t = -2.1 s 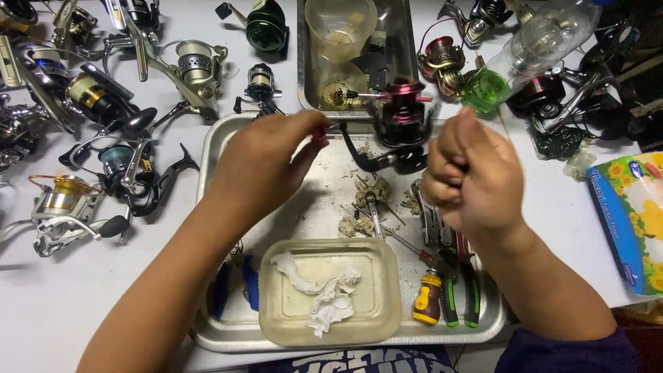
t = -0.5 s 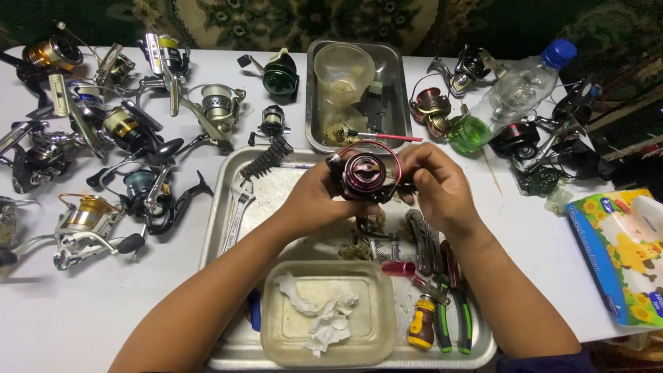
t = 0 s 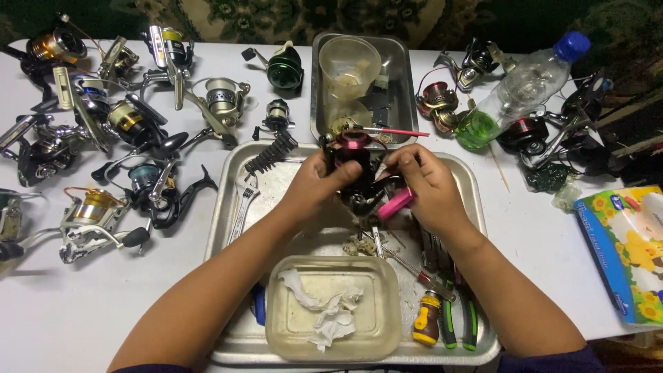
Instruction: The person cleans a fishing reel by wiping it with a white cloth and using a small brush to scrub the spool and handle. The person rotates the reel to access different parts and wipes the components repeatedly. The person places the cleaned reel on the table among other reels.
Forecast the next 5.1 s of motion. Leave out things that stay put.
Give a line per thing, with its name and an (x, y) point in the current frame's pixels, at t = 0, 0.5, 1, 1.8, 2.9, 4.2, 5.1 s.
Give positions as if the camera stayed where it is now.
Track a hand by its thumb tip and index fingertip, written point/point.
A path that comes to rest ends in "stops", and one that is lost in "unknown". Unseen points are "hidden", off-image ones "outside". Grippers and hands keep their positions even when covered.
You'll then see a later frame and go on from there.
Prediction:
black and magenta spinning reel: (355, 171) (351, 166) (358, 170) (358, 178) (333, 148) (342, 170) (345, 174)
left hand: (358, 169)/(354, 160) (354, 153)/(354, 161) (346, 143)/(370, 162) (366, 163)/(369, 171) (336, 176)/(328, 121) (347, 200)/(337, 142) (352, 204)/(344, 143)
right hand: (404, 150)/(388, 162) (397, 150)/(385, 163) (399, 153)/(394, 168) (397, 154)/(389, 166) (417, 162)/(421, 121) (374, 187)/(375, 145) (379, 199)/(387, 145)

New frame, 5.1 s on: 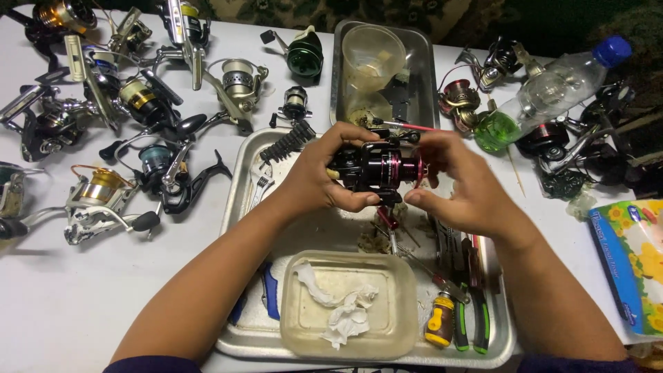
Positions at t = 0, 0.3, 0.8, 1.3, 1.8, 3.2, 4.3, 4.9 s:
black and magenta spinning reel: (371, 169) (370, 171) (371, 164) (369, 141) (383, 146) (447, 127) (460, 143) (454, 155)
left hand: (378, 201)/(374, 137) (378, 198)/(376, 141) (379, 193)/(373, 132) (343, 126)/(362, 125) (346, 132)/(366, 132) (366, 182)/(368, 175) (379, 225)/(395, 214) (360, 159)/(370, 151)
right hand: (404, 197)/(415, 141) (421, 165)/(411, 177) (432, 157)/(419, 185) (402, 146)/(391, 151) (464, 129)/(447, 163) (509, 122)/(492, 164) (529, 145)/(511, 190) (539, 172)/(527, 211)

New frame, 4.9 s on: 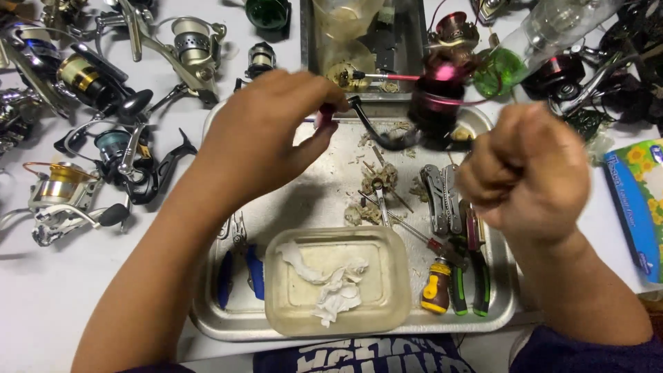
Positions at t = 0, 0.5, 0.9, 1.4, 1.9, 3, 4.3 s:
black and magenta spinning reel: (435, 109) (460, 86) (463, 90) (482, 93) (458, 107) (439, 125) (443, 105)
left hand: (327, 124)/(337, 113) (356, 191)/(372, 177) (373, 208)/(384, 190) (306, 116)/(314, 84) (379, 157)/(391, 98) (312, 160)/(336, 148) (356, 197)/(367, 136)
right hand: (539, 121)/(525, 171) (568, 105)/(534, 156) (561, 103)/(528, 151) (594, 89)/(553, 147) (540, 105)/(518, 156) (530, 134)/(506, 183) (520, 144)/(489, 190)

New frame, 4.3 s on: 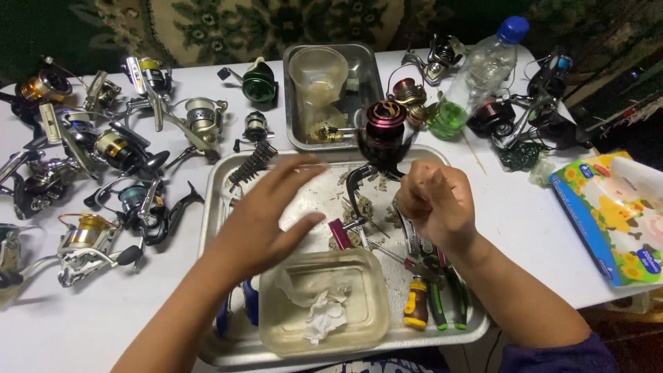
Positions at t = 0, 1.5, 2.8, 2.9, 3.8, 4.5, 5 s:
black and magenta spinning reel: (383, 143) (386, 137) (368, 144) (373, 138) (372, 175) (410, 134) (422, 131)
left hand: (322, 212)/(327, 167) (344, 225)/(352, 208) (303, 168)/(299, 142) (304, 168)/(307, 143) (329, 201)/(337, 181) (276, 206)/(281, 166) (263, 184)/(268, 167)
right hand: (439, 165)/(429, 203) (427, 130)/(434, 166) (385, 207)/(410, 225) (397, 190)/(410, 220) (414, 137)/(418, 178) (480, 125)/(472, 173) (494, 120)/(483, 170)

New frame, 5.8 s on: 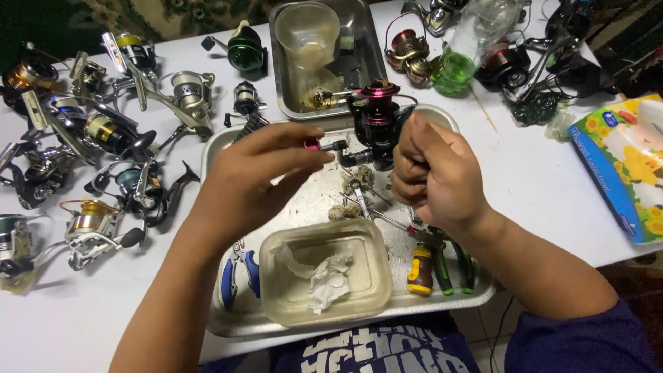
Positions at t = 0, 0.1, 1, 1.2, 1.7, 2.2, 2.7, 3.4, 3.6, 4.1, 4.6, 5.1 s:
black and magenta spinning reel: (378, 126) (376, 133) (382, 127) (381, 121) (381, 125) (383, 110) (378, 106) (357, 114) (366, 112) (361, 107) (339, 127) (383, 83)
left hand: (316, 167)/(328, 158) (310, 151)/(317, 143) (298, 149)/(304, 133) (338, 221)/(350, 206) (314, 140)/(327, 124) (321, 212)/(345, 187) (249, 109)/(278, 98) (326, 150)/(340, 133) (290, 136)/(295, 138) (321, 205)/(324, 199) (292, 133)/(292, 124) (274, 135)/(271, 120)
right hand: (418, 119)/(424, 158) (412, 122)/(421, 162) (439, 122)/(439, 162) (430, 112)/(431, 152) (438, 105)/(442, 147) (453, 80)/(453, 130) (451, 74)/(451, 122) (422, 95)/(430, 140) (439, 86)/(442, 131) (425, 91)/(432, 137) (416, 104)/(424, 146) (458, 72)/(457, 117)

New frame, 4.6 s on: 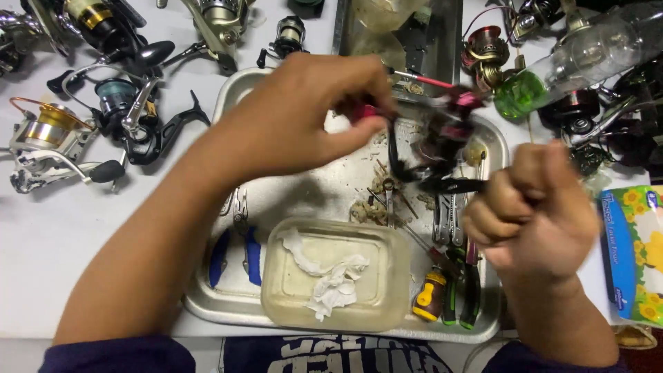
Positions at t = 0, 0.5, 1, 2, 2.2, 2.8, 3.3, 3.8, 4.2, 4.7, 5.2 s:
black and magenta spinning reel: (443, 140) (519, 106) (490, 93) (461, 120) (485, 100) (529, 97) (489, 96) (426, 98) (421, 99) (353, 48) (355, 41)
left hand: (378, 124)/(385, 115) (362, 124)/(362, 101) (422, 142)/(460, 63) (387, 133)/(392, 117) (395, 236)/(413, 201) (335, 29)/(348, 17) (398, 116)/(440, 129) (379, 122)/(407, 133) (374, 97)/(438, 103) (299, 83)/(320, 81) (321, 68)/(356, 52)
right hand: (557, 150)/(537, 200) (654, 141)/(601, 184) (625, 108)/(581, 166) (562, 115)/(541, 171) (598, 96)/(565, 155) outside/(637, 153) outside/(600, 182) (538, 87)/(504, 114) (481, 93)/(463, 98) (357, 205)/(359, 163) (388, 168)/(382, 163)

